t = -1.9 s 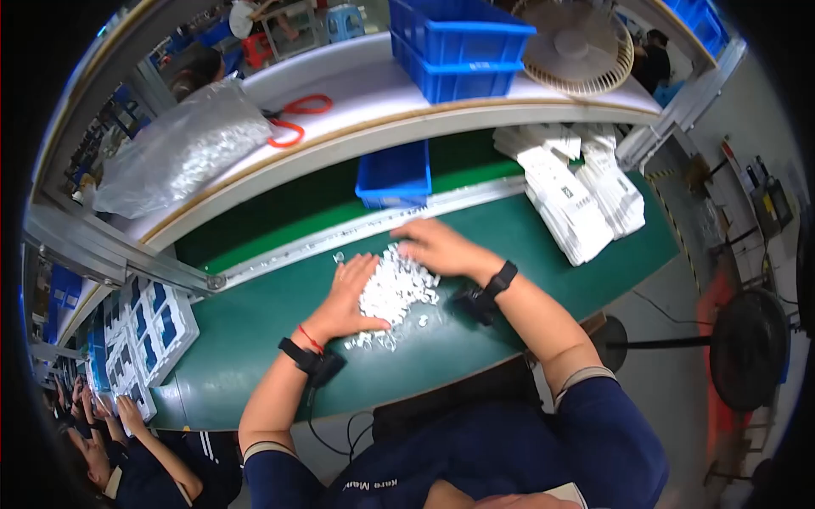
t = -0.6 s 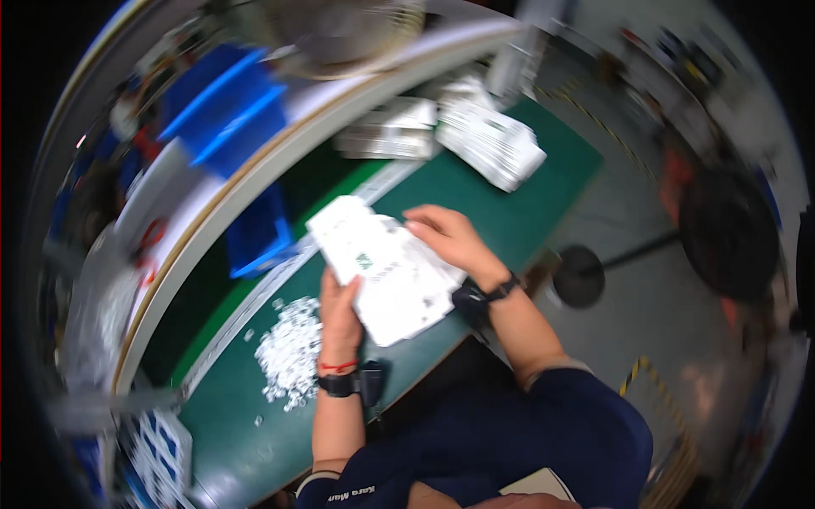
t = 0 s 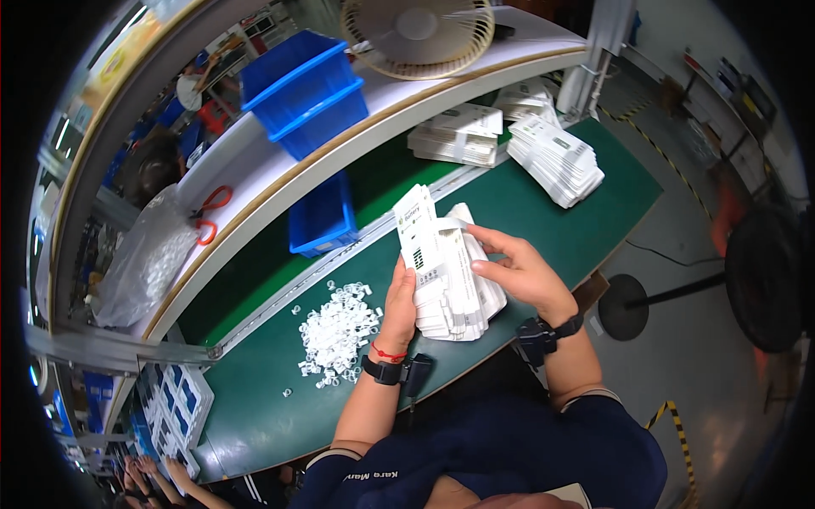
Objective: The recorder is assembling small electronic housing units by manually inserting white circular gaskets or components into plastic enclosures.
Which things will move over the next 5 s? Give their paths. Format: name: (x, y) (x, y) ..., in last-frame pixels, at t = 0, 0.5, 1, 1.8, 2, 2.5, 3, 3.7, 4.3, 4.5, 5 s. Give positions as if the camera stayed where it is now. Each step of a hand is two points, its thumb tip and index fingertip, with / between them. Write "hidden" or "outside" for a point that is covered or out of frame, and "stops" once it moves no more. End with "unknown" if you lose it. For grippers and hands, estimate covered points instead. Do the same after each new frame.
stack of flat white cartons: (446, 270) (444, 275) (445, 273) (450, 270) (437, 275) (418, 278) (408, 280) (416, 287) (409, 288) stops
white paper band: (447, 225) (425, 228) (430, 233) (365, 270) (360, 276) (458, 277) (623, 238) hidden hidden hidden hidden
left hand: (410, 270)/(414, 248) (410, 255)/(408, 237) (424, 234)/(420, 230) (453, 273)/(409, 239) (459, 288)/(403, 244) (443, 308)/(405, 241) (423, 311)/(391, 248) (433, 319)/(398, 259) (416, 315)/(366, 262) (421, 318)/(369, 270) (412, 311)/(369, 277)
right hand: (471, 268)/(465, 234) (449, 232)/(445, 217) (437, 229)/(442, 228) (491, 232)/(483, 237) (478, 249)/(473, 254) (479, 261)/(475, 263) (683, 281)/(680, 278) (601, 270)/(616, 263) (421, 322)/(452, 257) (420, 329)/(452, 251) (432, 334)/(452, 246)

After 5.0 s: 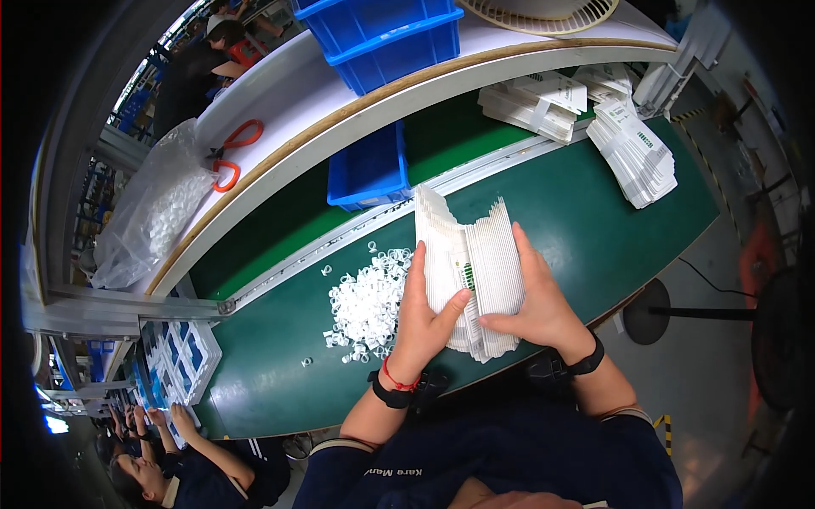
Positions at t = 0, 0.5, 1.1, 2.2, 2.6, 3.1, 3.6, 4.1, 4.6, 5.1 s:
stack of flat white cartons: (469, 272) (470, 269) (484, 269) (474, 266) (475, 266) (468, 265) (477, 261) (486, 259) (512, 253) (526, 249)
left hand: (466, 293)/(420, 246) (474, 293)/(423, 245) (464, 295)/(422, 244) (446, 284)/(412, 248) (461, 285)/(414, 246) (480, 284)/(418, 244) (458, 282)/(424, 243) (453, 278)/(434, 247) (513, 292)/(483, 261) (523, 292)/(499, 263)
right hand: (484, 323)/(521, 227) (490, 317)/(519, 225) (520, 299)/(547, 216) (516, 300)/(546, 215) (515, 300)/(546, 214) (485, 313)/(525, 220) (504, 304)/(537, 215) (512, 299)/(542, 211) (512, 294)/(533, 214) (514, 279)/(546, 206)

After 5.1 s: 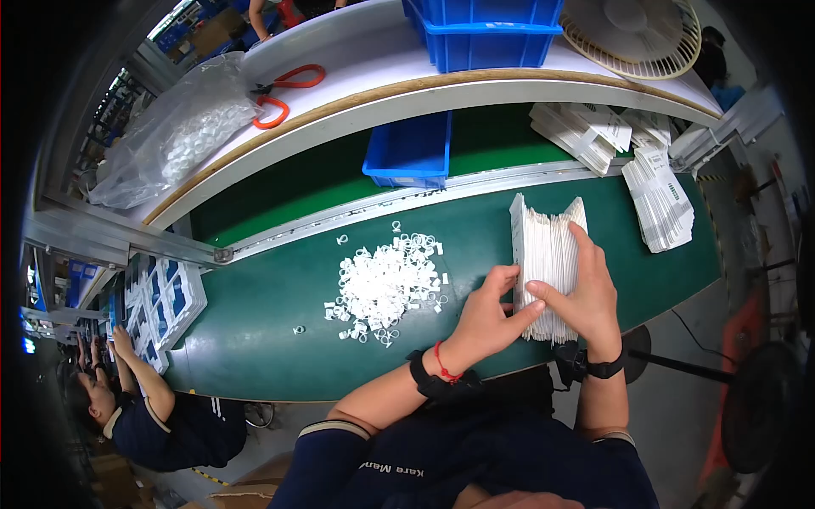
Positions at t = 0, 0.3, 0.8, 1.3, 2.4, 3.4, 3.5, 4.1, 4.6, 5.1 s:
stack of flat white cartons: (548, 265) (547, 269) (536, 269) (529, 271) (535, 271) stops
left hand: (535, 305)/(517, 272) (520, 300)/(514, 270) (500, 294)/(494, 261) (501, 291)/(471, 237) (498, 300)/(476, 239) (510, 299)/(503, 240) (508, 299)/(506, 245) (553, 309)/(525, 260) (554, 309)/(524, 256) (546, 307)/(522, 256)

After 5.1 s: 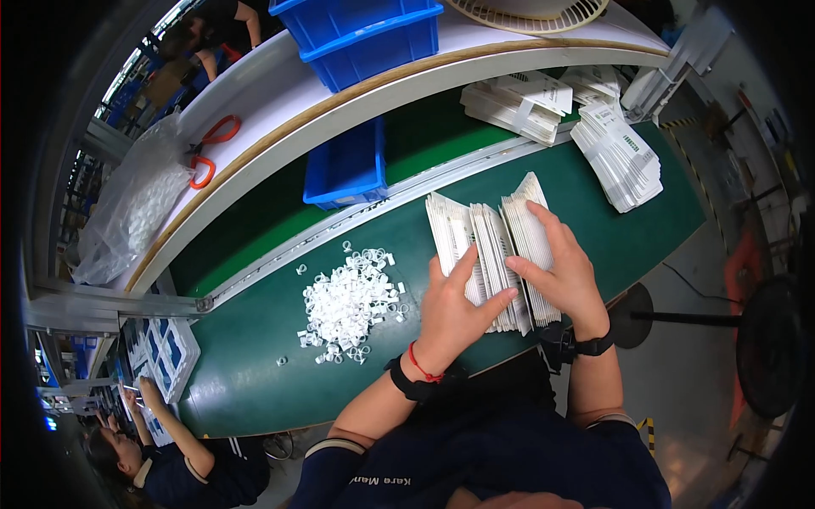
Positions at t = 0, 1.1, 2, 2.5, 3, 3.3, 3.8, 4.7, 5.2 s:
stack of flat white cartons: (493, 258) (505, 255) (495, 253) (500, 260) (513, 266) (482, 266) (488, 270) (527, 193) (506, 212)
left hand: (511, 295)/(475, 248) (493, 293)/(463, 251) (512, 293)/(451, 229) (503, 289)/(444, 222) (492, 291)/(433, 225) (481, 287)/(418, 229) (478, 290)/(458, 230) (368, 290)/(367, 270) (310, 275)/(301, 262)
right hand: (512, 264)/(534, 205) (532, 259)/(549, 202) (504, 289)/(531, 208) (515, 277)/(551, 198) (568, 257)/(575, 215) (590, 257)/(572, 228) (531, 272)/(507, 231) (515, 230)/(535, 164) (490, 236)/(515, 193)

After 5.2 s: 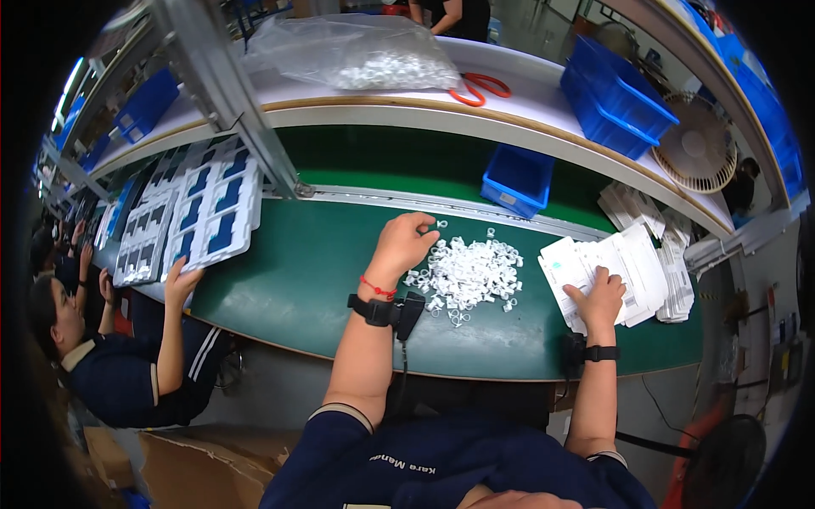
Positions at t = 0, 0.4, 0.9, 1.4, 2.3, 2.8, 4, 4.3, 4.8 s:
stack of flat white cartons: (604, 276) (607, 282) (625, 274) stops
single white battery carton: hidden hidden (638, 238) (557, 201) (546, 195) (530, 211) (505, 199) (528, 232) (528, 261)
small white plastic hook: (441, 224) hidden hidden hidden (535, 210) hidden hidden hidden hidden
left hand: (436, 234)/(431, 220) (444, 230)/(452, 219) (445, 203)/(444, 200) (552, 252)/(554, 245) (536, 227)/(527, 216) (512, 191)/(502, 190) (498, 190)/(499, 188) (526, 217)/(528, 214) (541, 248)/(535, 234)
right hand: (569, 291)/(600, 271) (590, 277)/(609, 263) (637, 239)/(642, 225) (559, 234)/(553, 203) (552, 221)/(544, 203) (532, 208)/(537, 187) (516, 235)/(511, 181) (555, 243)/(542, 213) (557, 239)/(560, 220)

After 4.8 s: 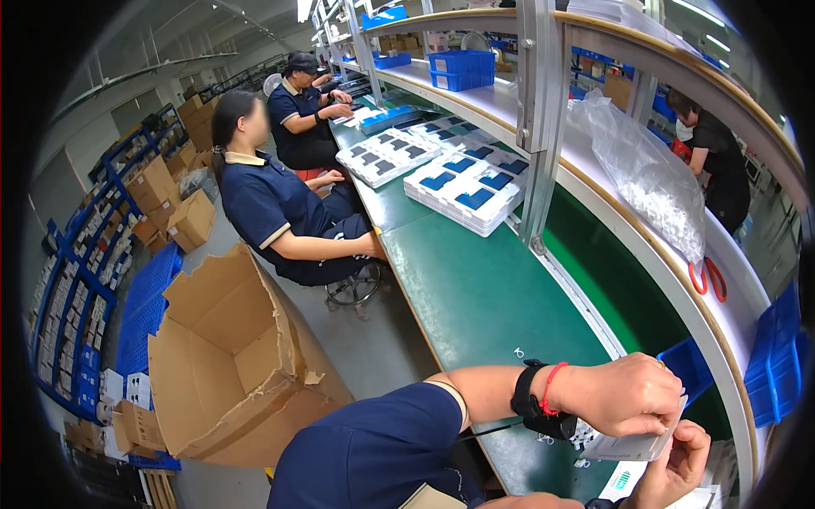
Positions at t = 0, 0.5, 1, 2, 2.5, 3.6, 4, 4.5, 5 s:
single white battery carton: (633, 439) (637, 439) (664, 367) (641, 386) (645, 397) (684, 392) (679, 429) (663, 412) (678, 376)
left hand: (652, 435)/(658, 421) (664, 425)/(669, 409) (665, 344)/(677, 310) (648, 372)/(697, 334) (652, 406)/(705, 346) (683, 395)/(657, 401) (654, 431)/(624, 420) (674, 407)/(657, 404) (650, 408)/(703, 332)
right hand: (663, 442)/(677, 430) (693, 435)/(699, 433) (654, 400)/(648, 382) (633, 414)/(625, 407) (642, 423)/(639, 399) (665, 426)/(660, 424) (700, 437)/(693, 420) (696, 424)/(689, 406) (673, 409)/(652, 402)

